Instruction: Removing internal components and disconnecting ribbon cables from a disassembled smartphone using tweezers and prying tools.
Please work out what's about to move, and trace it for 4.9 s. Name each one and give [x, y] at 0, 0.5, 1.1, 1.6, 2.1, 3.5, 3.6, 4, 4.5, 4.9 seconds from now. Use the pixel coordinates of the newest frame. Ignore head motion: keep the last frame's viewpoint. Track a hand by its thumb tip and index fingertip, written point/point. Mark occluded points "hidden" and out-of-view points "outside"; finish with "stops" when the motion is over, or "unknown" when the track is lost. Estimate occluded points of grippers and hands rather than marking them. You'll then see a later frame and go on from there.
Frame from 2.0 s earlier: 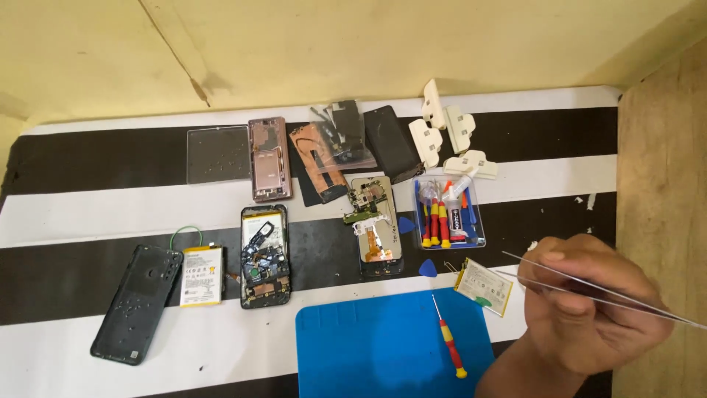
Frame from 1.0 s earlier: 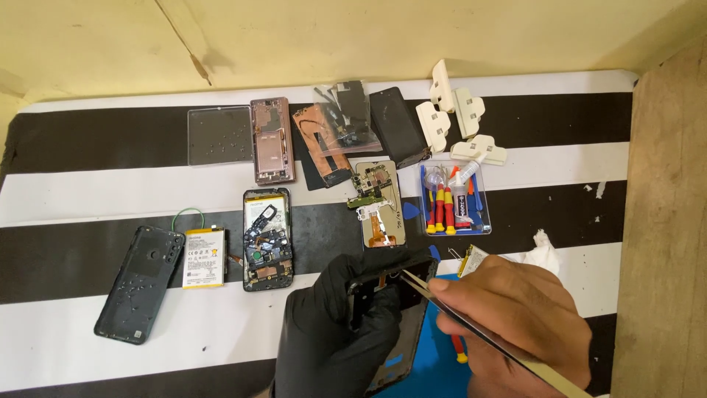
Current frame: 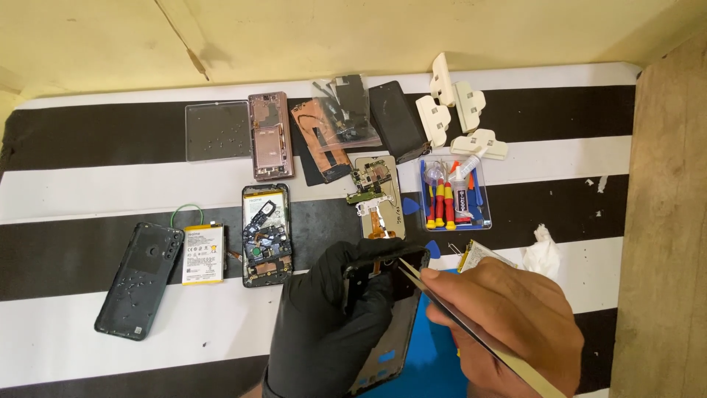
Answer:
metal tweezers: [482, 335] [471, 322] [486, 297] [515, 318] [486, 335] [507, 340] [503, 344] [507, 324] [497, 327] [503, 298]
grey and black phone midframe: [383, 324] [377, 293] [378, 298] [374, 332] [379, 331] [383, 335] [382, 334] [377, 323] [379, 322] [381, 328]
left hand: [387, 278]/[388, 242] [384, 276]/[383, 232] [379, 266]/[383, 227] [369, 271]/[385, 243] [378, 284]/[395, 248] [380, 286]/[387, 255] [380, 288]/[389, 252] [374, 280]/[379, 247] [385, 280]/[390, 245] [378, 287]/[396, 250]
right hand: [435, 308]/[428, 272] [416, 284]/[420, 266] [434, 282]/[439, 240] [476, 300]/[466, 280] [446, 304]/[435, 304] [467, 335]/[453, 306] [450, 324]/[446, 300] [452, 299]/[444, 278] [438, 302]/[433, 281] [455, 293]/[436, 273]

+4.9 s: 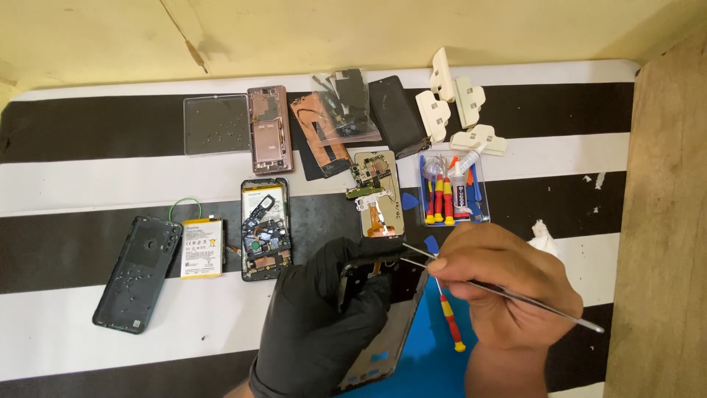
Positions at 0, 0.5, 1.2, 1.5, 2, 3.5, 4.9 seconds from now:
metal tweezers: [503, 291] [544, 301] [494, 319] [497, 306] [495, 310] [497, 309] [523, 332]
grey and black phone midframe: [381, 321] [346, 309] [374, 320] [378, 323] [377, 325] [379, 323] [390, 353]
left hand: [378, 280]/[396, 243] [332, 265]/[340, 241] [368, 277]/[380, 239] [372, 276]/[378, 244] [374, 278]/[375, 249] [373, 279]/[377, 245] [389, 297]/[405, 263]
right hand: [455, 285]/[437, 266] [489, 295]/[482, 266] [443, 297]/[443, 278] [446, 289]/[452, 272] [463, 290]/[451, 278] [447, 282]/[451, 275] [473, 317]/[479, 298]

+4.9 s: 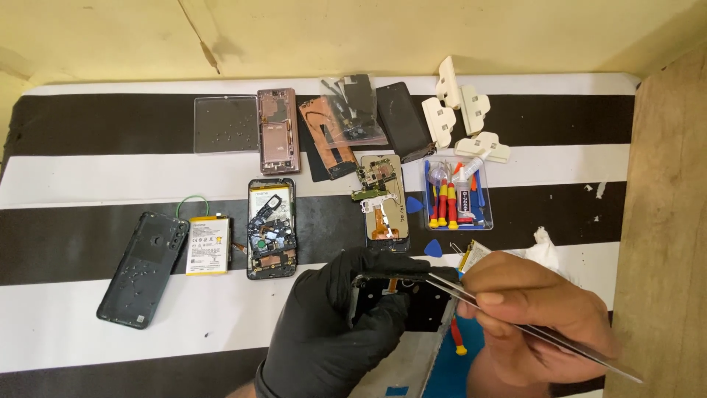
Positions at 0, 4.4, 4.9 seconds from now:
metal tweezers: [530, 328] [494, 334] [502, 335]
right hand: [481, 314]/[488, 295] [448, 311]/[460, 300] [450, 311]/[462, 300]

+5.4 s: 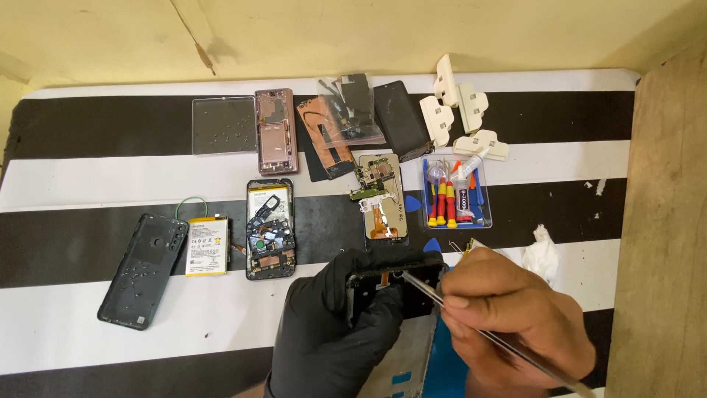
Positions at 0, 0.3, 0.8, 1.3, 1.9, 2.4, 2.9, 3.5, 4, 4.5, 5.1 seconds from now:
metal tweezers: [499, 339] [512, 341] [512, 343] [516, 337] [498, 301] [523, 304] [486, 286] [487, 280] [630, 303] [412, 316] [439, 301]
grey and black phone midframe: hidden [390, 341] [395, 336] [387, 336] [387, 346] [385, 343] [387, 323] [384, 315] [327, 287] [258, 309] [360, 332]
right hand: [444, 313]/[456, 309] [461, 316]/[468, 301] [454, 318]/[466, 306] [467, 316]/[476, 299] [455, 293]/[460, 288] [477, 308]/[477, 286] [440, 271]/[446, 259] [444, 262]/[451, 254] [599, 295]/[583, 268] [395, 319]/[395, 314] [413, 298]/[414, 299]

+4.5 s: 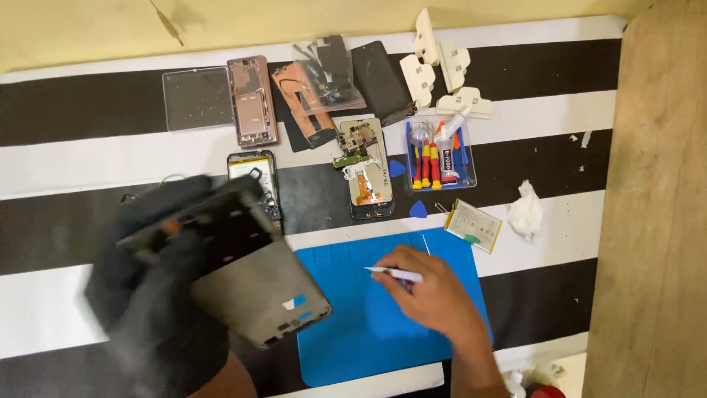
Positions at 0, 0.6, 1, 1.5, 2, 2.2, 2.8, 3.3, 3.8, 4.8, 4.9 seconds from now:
metal tweezers: [397, 273] [423, 259] [422, 241] [348, 226] [306, 214] [308, 211] [301, 210] [300, 210] [301, 206] [316, 204] [316, 205]
grey and black phone midframe: [234, 268] [349, 293] [357, 306] [351, 306] stops
left hand: [238, 228]/[232, 192] [341, 259]/[346, 241] [359, 264]/[343, 242] [224, 251]/[224, 238] [226, 250]/[229, 239] [225, 251]/[231, 238] [227, 253]/[232, 239] [244, 254]/[228, 226] [247, 241]/[229, 223] [243, 230]/[238, 219] [241, 229]/[237, 218]
right hand: [379, 277]/[379, 273] [398, 258]/[399, 259] [394, 239]/[397, 234] [331, 234]/[332, 229] [289, 226]/[293, 223] [288, 223]/[292, 222] [287, 219]/[287, 220] [283, 217]/[285, 218] [282, 215]/[284, 215] [299, 212]/[302, 207] [298, 213]/[301, 209]

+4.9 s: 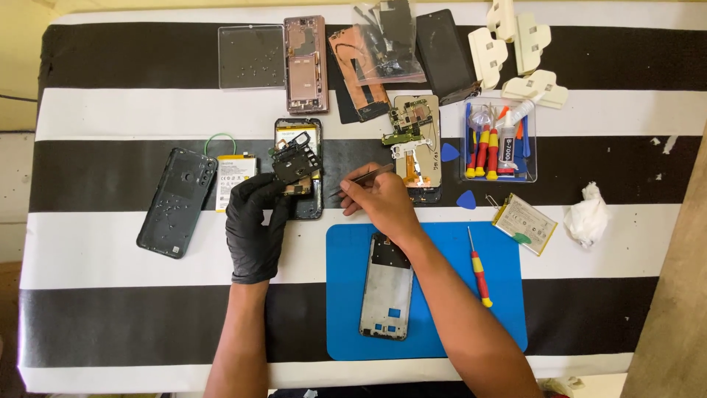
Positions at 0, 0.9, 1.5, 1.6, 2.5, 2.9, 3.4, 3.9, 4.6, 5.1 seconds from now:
metal tweezers: [362, 179] [368, 178] [370, 179] [369, 180] [369, 181] [369, 181] [360, 182] [344, 184] [367, 178] [463, 153]
left hand: [285, 195]/[282, 183] [275, 195]/[266, 181] [298, 185]/[272, 141] [299, 184]/[276, 141] [287, 200]/[268, 165] [278, 200]/[262, 169] [276, 200]/[258, 174] [274, 194]/[256, 172] [255, 207]/[244, 187] [273, 246]/[273, 224]
right hand: [344, 185]/[346, 182] [349, 184]/[350, 179] [348, 186]/[350, 182] [348, 186]/[350, 182] [346, 188]/[348, 184] [347, 187]/[349, 183] [343, 192]/[341, 184] [331, 189]/[326, 182] [353, 189]/[348, 180] [440, 157]/[433, 147]

